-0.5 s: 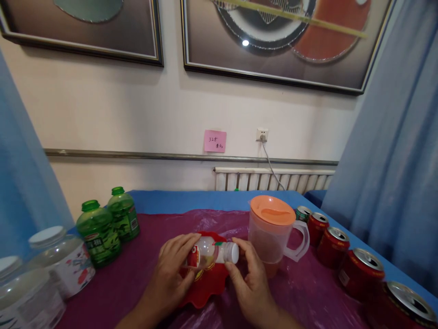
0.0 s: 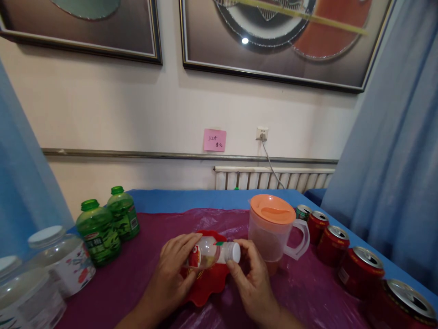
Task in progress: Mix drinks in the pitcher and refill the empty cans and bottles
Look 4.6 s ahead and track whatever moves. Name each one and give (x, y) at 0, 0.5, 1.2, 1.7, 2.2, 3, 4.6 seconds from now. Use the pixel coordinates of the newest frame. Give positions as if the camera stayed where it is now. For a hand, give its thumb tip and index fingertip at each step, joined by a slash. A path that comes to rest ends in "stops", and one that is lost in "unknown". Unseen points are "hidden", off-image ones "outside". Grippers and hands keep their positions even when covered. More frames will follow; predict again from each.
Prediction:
small clear bottle with red label: (205, 251) (204, 250) (203, 250) (205, 252) (205, 250) (195, 241) (201, 243)
white bottle cap: (233, 252) (233, 251) (232, 251) (234, 253) (235, 251) (237, 258) (242, 315)
clear pitcher with orange lid: (270, 234) (270, 234) (270, 234) (270, 234) (270, 234) (270, 234) (261, 232)
left hand: (193, 263)/(201, 238) (192, 262)/(200, 237) (193, 260)/(200, 236) (193, 263)/(202, 237) (194, 262)/(201, 236) (197, 253)/(189, 231) (197, 258)/(193, 235)
right hand: (229, 262)/(232, 246) (231, 263)/(233, 241) (232, 259)/(232, 244) (228, 265)/(234, 247) (234, 263)/(236, 243) (231, 262)/(237, 255) (287, 201)/(296, 221)

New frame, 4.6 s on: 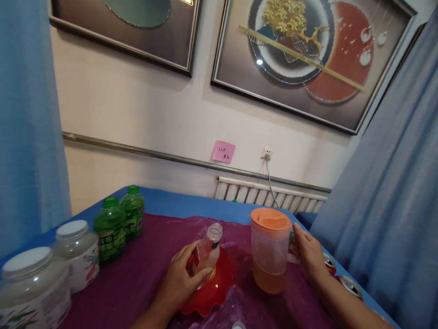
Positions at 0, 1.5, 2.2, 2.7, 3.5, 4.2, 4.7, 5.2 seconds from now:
small clear bottle with red label: (209, 252) (207, 261) stops
clear pitcher with orange lid: (270, 249) (266, 233) (263, 232) (265, 231) (265, 231) (266, 233) stops
left hand: (205, 267)/(201, 243) (211, 270)/(207, 250) (209, 275)/(207, 249) stops
right hand: (294, 225)/(299, 243) (262, 193)/(280, 203) (255, 193)/(278, 200) stops

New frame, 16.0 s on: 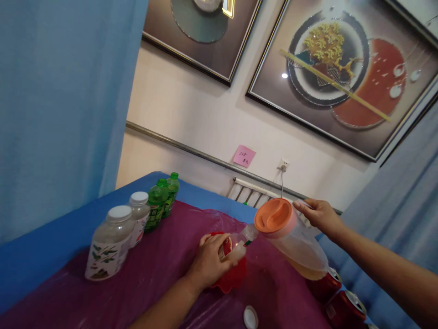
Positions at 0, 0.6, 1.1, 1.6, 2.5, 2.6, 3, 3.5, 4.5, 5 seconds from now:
small clear bottle with red label: (233, 247) (230, 244) (233, 241) (233, 244) (235, 250) (235, 250) (237, 253) (239, 253) stops
white bottle cap: (250, 317) (250, 317) (250, 317) (249, 314) (252, 230) (252, 232) (254, 238) (256, 238) stops
clear pitcher with orange lid: (290, 238) (289, 259) (304, 261) stops
left hand: (233, 262)/(232, 237) (232, 252)/(226, 231) (233, 249)/(227, 228) (235, 252)/(228, 231) (233, 263)/(234, 238) (233, 265)/(234, 238) (235, 269)/(236, 240) stops
right hand: (292, 203)/(308, 215) (314, 247)/(318, 268) (336, 274)/(327, 276) outside/(248, 299) (258, 230)/(259, 227) (258, 235)/(260, 230) (259, 242)/(263, 235) (261, 243)/(264, 236) (259, 244)/(263, 235) (265, 246)/(264, 233)

